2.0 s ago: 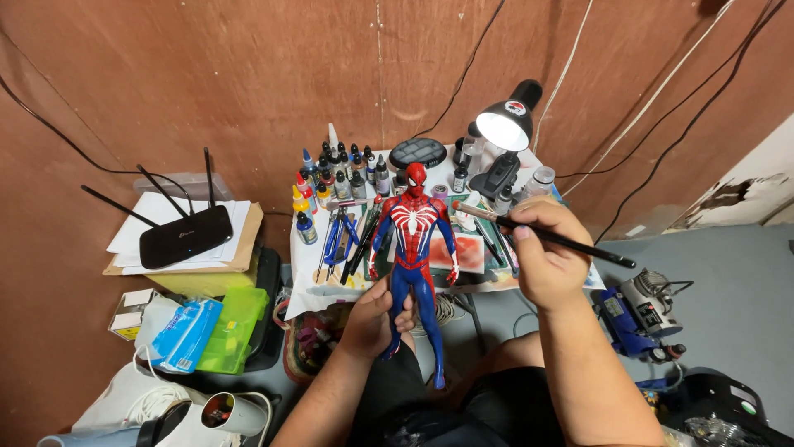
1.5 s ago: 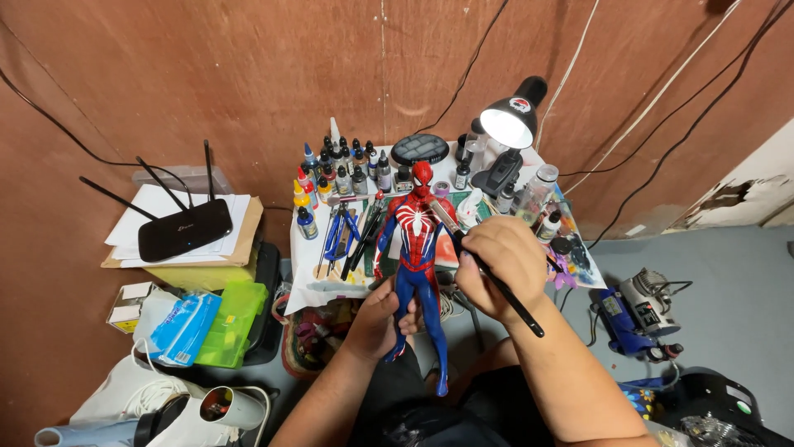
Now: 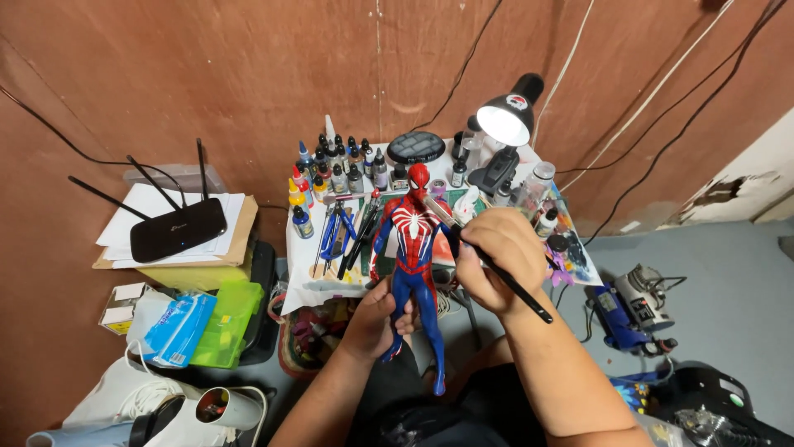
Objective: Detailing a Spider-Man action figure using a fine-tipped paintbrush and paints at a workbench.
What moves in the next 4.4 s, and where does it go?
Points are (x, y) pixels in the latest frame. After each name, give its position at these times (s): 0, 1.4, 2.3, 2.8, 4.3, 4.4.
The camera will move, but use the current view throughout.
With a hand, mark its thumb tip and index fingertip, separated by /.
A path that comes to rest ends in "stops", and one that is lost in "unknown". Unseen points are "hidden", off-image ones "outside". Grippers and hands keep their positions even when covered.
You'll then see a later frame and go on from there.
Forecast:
Spider-Man action figure: (413, 258) (421, 263) (410, 261) (361, 238) (380, 264) (379, 265)
long black-handled paintbrush: (485, 258) (501, 234) (550, 193) (500, 354) (545, 306) (543, 306)
left hand: (393, 295)/(404, 291) (399, 297)/(412, 289) (387, 294)/(403, 294) (348, 276)/(366, 260) (363, 294)/(385, 265) (362, 294)/(384, 265)
right hand: (462, 247)/(459, 238) (475, 214)/(470, 212) (524, 180)/(518, 178) (492, 353)/(483, 341) (507, 295)/(502, 285) (503, 294)/(498, 284)

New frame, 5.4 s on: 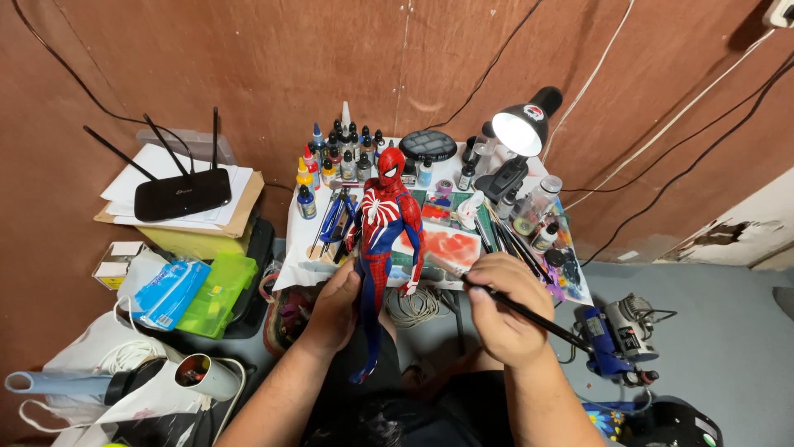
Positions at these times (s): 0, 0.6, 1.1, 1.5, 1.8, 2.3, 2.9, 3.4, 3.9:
Spider-Man action figure: (377, 247) (383, 234) (385, 239) (385, 239) (385, 237) (410, 242) (413, 242) (413, 243) (404, 233)
long black-handled paintbrush: (517, 308) (476, 333) (462, 317) (462, 320) (460, 314) (412, 321) (413, 326) (410, 327) (444, 339)
left hand: (357, 270)/(381, 249) (366, 270)/(375, 248) (368, 273)/(378, 268) (369, 273)/(378, 270) (370, 272)/(379, 270) (400, 276)/(398, 250) (396, 280)/(390, 261) (401, 280)/(393, 258) (388, 273)/(392, 261)
right hand: (476, 285)/(472, 279) (454, 315)/(455, 305) (439, 299)/(435, 287) (437, 296)/(433, 288) (438, 297)/(436, 290) (393, 305)/(387, 295) (390, 310)/(386, 302) (388, 312)/(382, 302) (414, 325)/(414, 314)

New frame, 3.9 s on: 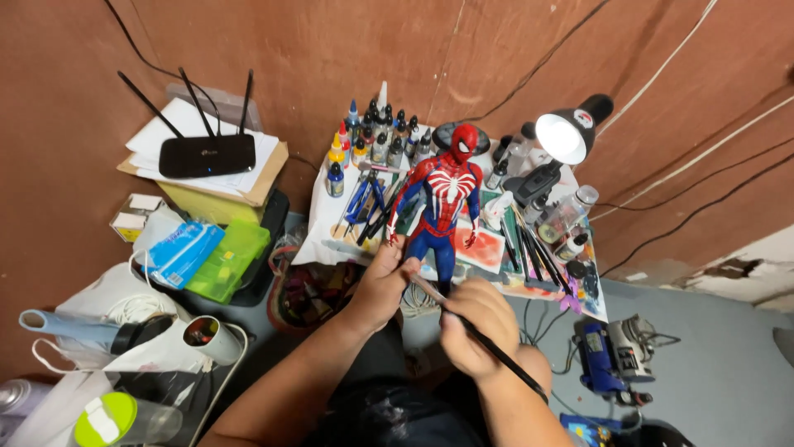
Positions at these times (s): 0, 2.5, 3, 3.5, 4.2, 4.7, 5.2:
Spider-Man action figure: (438, 222) (268, 59) (258, 57) (288, 81) (380, 192) (388, 195) (391, 193)
long black-handled paintbrush: (475, 334) hidden (510, 360) (507, 346) (530, 289) (516, 281) (532, 289)
left hand: (416, 261)/(422, 250) (280, 104)/(262, 91) (244, 111)/(236, 93) (253, 136)/(256, 116) (325, 199)/(335, 204) (338, 200)/(344, 205) (338, 199)/(348, 201)

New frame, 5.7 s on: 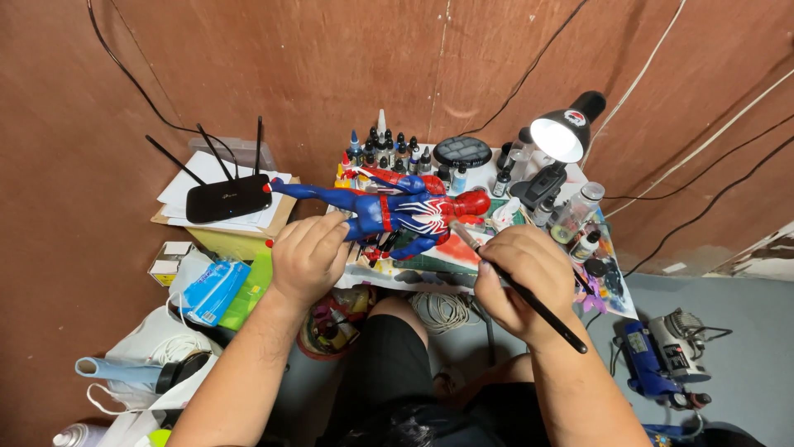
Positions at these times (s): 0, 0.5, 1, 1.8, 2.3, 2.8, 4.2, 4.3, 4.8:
Spider-Man action figure: (388, 212) (394, 207) (393, 206) (406, 226) (409, 227) (407, 210) (428, 223) (428, 225) (377, 164)
long black-handled paintbrush: (516, 286) (506, 298) (514, 295) (551, 238) (554, 243) (569, 260) (484, 257) (481, 252) (513, 344)
left hand: (337, 228)/(348, 227) (350, 227)/(354, 223) (353, 229)/(353, 223) (355, 236)/(362, 237) (357, 239)/(364, 240) (360, 228)/(364, 226) (394, 236)/(392, 239) (394, 237)/(391, 239) (342, 203)/(344, 187)
right hand: (482, 259)/(478, 256) (473, 274)/(470, 269) (481, 274)/(477, 266) (504, 221)/(501, 222) (509, 222)/(507, 227) (529, 239)/(527, 236) (456, 242)/(452, 239) (455, 238)/(451, 234) (489, 331)/(484, 326)

